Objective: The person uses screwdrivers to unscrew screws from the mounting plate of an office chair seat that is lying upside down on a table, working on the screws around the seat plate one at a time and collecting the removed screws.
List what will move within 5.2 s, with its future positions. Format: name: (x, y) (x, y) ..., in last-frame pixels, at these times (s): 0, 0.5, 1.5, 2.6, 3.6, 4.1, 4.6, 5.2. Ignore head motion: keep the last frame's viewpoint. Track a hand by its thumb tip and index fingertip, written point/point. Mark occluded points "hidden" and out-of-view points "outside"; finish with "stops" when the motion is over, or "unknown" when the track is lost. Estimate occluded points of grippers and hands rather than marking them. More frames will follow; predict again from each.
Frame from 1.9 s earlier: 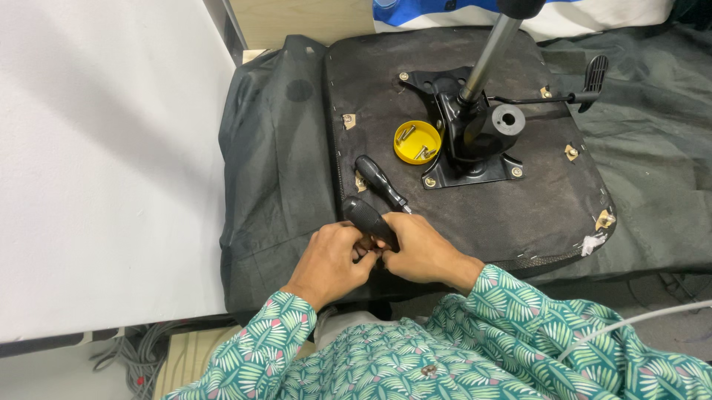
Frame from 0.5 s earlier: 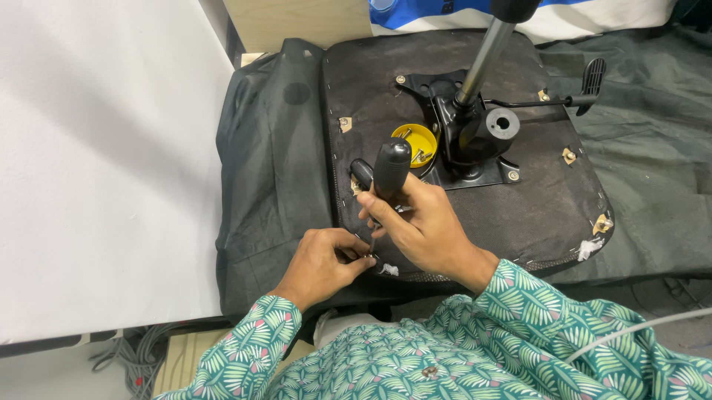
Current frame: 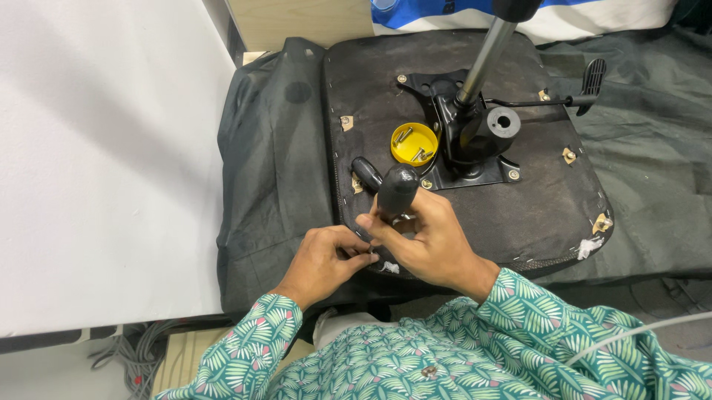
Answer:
black-handled Phillips screwdriver: (389, 209) (397, 207) (395, 212) (411, 183) (392, 182) (379, 182) stops
black-handled flathead screwdriver: (374, 182) (374, 182) (374, 182) (374, 182) (377, 177) (394, 176) (388, 194) (386, 202)
left hand: (373, 258)/(368, 250) (375, 261)/(369, 250) (378, 267)/(371, 249) (379, 223)/(366, 224) (382, 154)/(369, 181) (360, 250)/(364, 236) (369, 260)/(366, 246) (375, 264)/(370, 253)
right hand: (365, 224)/(374, 215) (383, 232)/(364, 210) (377, 220)/(376, 209) (407, 193)/(401, 186) (381, 190)/(384, 178) (393, 192)/(397, 169) (388, 205)/(397, 173) (385, 217)/(389, 184)

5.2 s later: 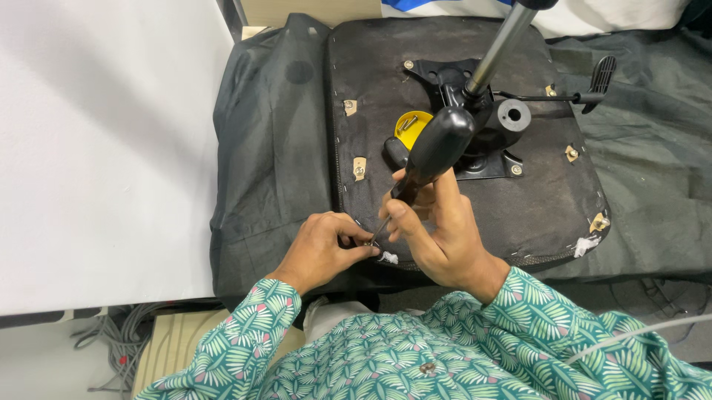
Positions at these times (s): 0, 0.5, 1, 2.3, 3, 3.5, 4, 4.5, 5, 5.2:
black-handled flathead screwdriver: (412, 183) (427, 175) (440, 178) (393, 196) (412, 190) (401, 206) (386, 224) stops
right hand: (392, 204)/(398, 171) (407, 197)/(399, 173) (431, 183)/(419, 166) (367, 214)/(375, 184) (386, 208)/(378, 195) (386, 227)/(390, 219) (376, 242)/(382, 234) (380, 246)/(383, 235) (377, 242)/(384, 233) (377, 241)/(381, 230)

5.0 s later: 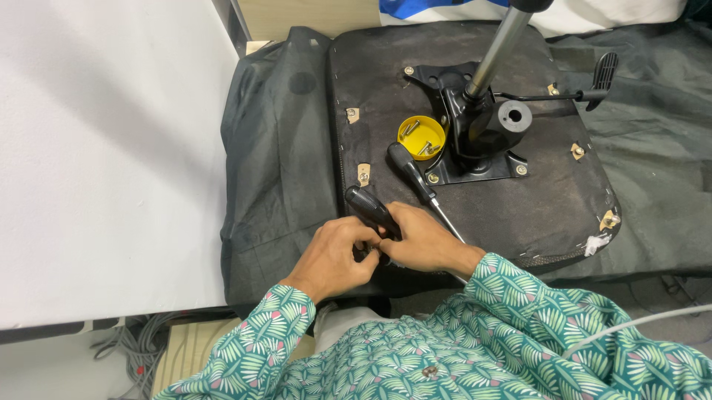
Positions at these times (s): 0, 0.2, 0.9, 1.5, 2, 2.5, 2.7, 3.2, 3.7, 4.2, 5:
black-handled Phillips screwdriver: (423, 188) (423, 188) (423, 188) (419, 185) (424, 147) (401, 189) (397, 200) (391, 208) (395, 243) (398, 211) (386, 226)
black-handled flathead screwdriver: (388, 226) (387, 225) (385, 175) stops
left hand: (374, 254)/(377, 244) (372, 253)/(377, 243) (389, 179)/(381, 192) (371, 196)/(375, 193) (356, 238)/(369, 232) (375, 248)/(367, 238) (377, 249)/(370, 241) (376, 253)/(371, 244) (377, 253)/(372, 242) (375, 253)/(374, 239) (369, 250)/(364, 245)
right hand: (381, 244)/(388, 234) (381, 242)/(386, 232) (388, 198)/(390, 173) (414, 195)/(427, 179) (420, 145)/(428, 138) (391, 203)/(400, 175) (386, 218)/(391, 187) (374, 234)/(376, 207) (370, 256)/(379, 241) (384, 238)/(374, 224) (381, 249)/(390, 245)

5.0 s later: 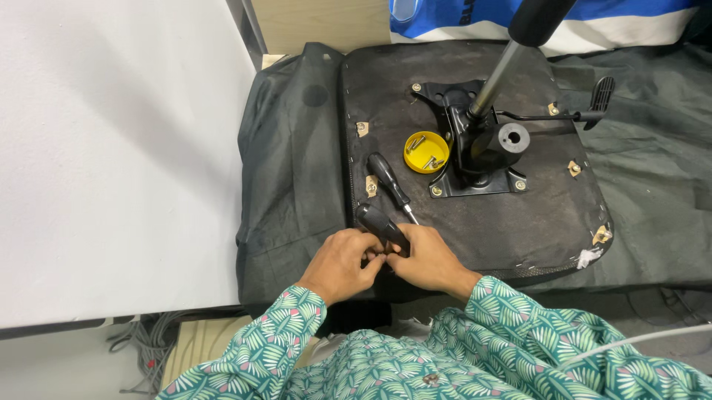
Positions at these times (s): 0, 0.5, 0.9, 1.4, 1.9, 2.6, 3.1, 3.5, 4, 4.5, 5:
black-handled Phillips screwdriver: (396, 238) (404, 237) (401, 238) (406, 234) (412, 207) (390, 226) (381, 222) (416, 200) (399, 243) stops
right hand: (391, 258)/(400, 255) (398, 260)/(406, 257) (394, 261)/(406, 258) (390, 250)/(396, 254) (391, 218)/(391, 217) (374, 244)/(377, 223) (370, 246)/(370, 224) (398, 219)/(389, 203) (395, 259)/(394, 249) stops

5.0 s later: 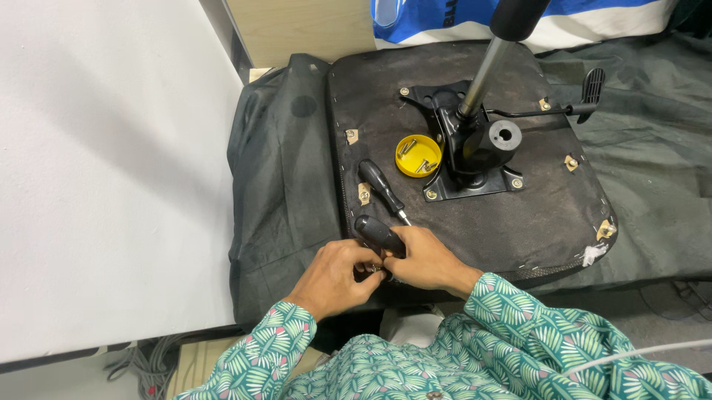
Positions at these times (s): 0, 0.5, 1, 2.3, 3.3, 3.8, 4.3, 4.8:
black-handled Phillips screwdriver: (392, 243) (392, 244) (405, 203) (388, 227) (377, 223) (395, 231) stops
left hand: (379, 276)/(378, 265) (377, 272)/(375, 262) (380, 271)/(379, 259) (379, 263)/(378, 251) (380, 263)/(374, 256) (380, 267)/(376, 257) (374, 266)/(371, 251) (377, 268)/(373, 249)
right hand: (391, 262)/(393, 258) (389, 264)/(391, 258) (395, 215)/(388, 206) (371, 245)/(379, 222) (370, 250)/(360, 232) (388, 251)/(398, 249) (385, 260)/(395, 256) (377, 244)/(381, 246)

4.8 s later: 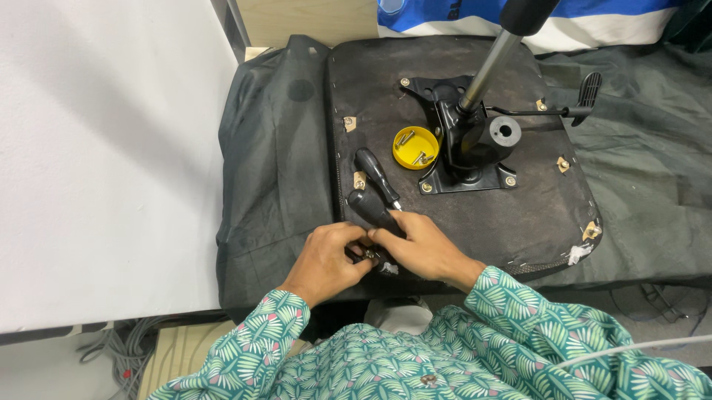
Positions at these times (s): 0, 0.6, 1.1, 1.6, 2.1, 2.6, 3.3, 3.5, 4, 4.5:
black-handled Phillips screwdriver: (388, 224) (427, 192) (404, 213) (384, 217) (390, 221) (399, 215) (406, 228) (405, 233) (388, 238) (394, 230)
small metal screw: (369, 254) (370, 250) (376, 250) (376, 253) (374, 253) (373, 252) (362, 242) (359, 240) (352, 233) (358, 217)
left hand: (372, 261)/(368, 241) (375, 259)/(370, 248) (376, 256)/(373, 246) (378, 260)/(372, 254) (375, 260)/(374, 251) (378, 262)/(373, 249) (369, 239)/(353, 247) (359, 228)/(342, 250) (350, 219)/(350, 240) (352, 206)/(362, 224)
right hand: (373, 236)/(377, 239) (405, 194)/(399, 200) (376, 224)/(381, 225) (366, 237)/(375, 219) (372, 239)/(362, 219) (383, 238)/(375, 203) (388, 249)/(390, 235) (389, 253)/(390, 239) (369, 260)/(378, 244) (368, 245)/(374, 238)

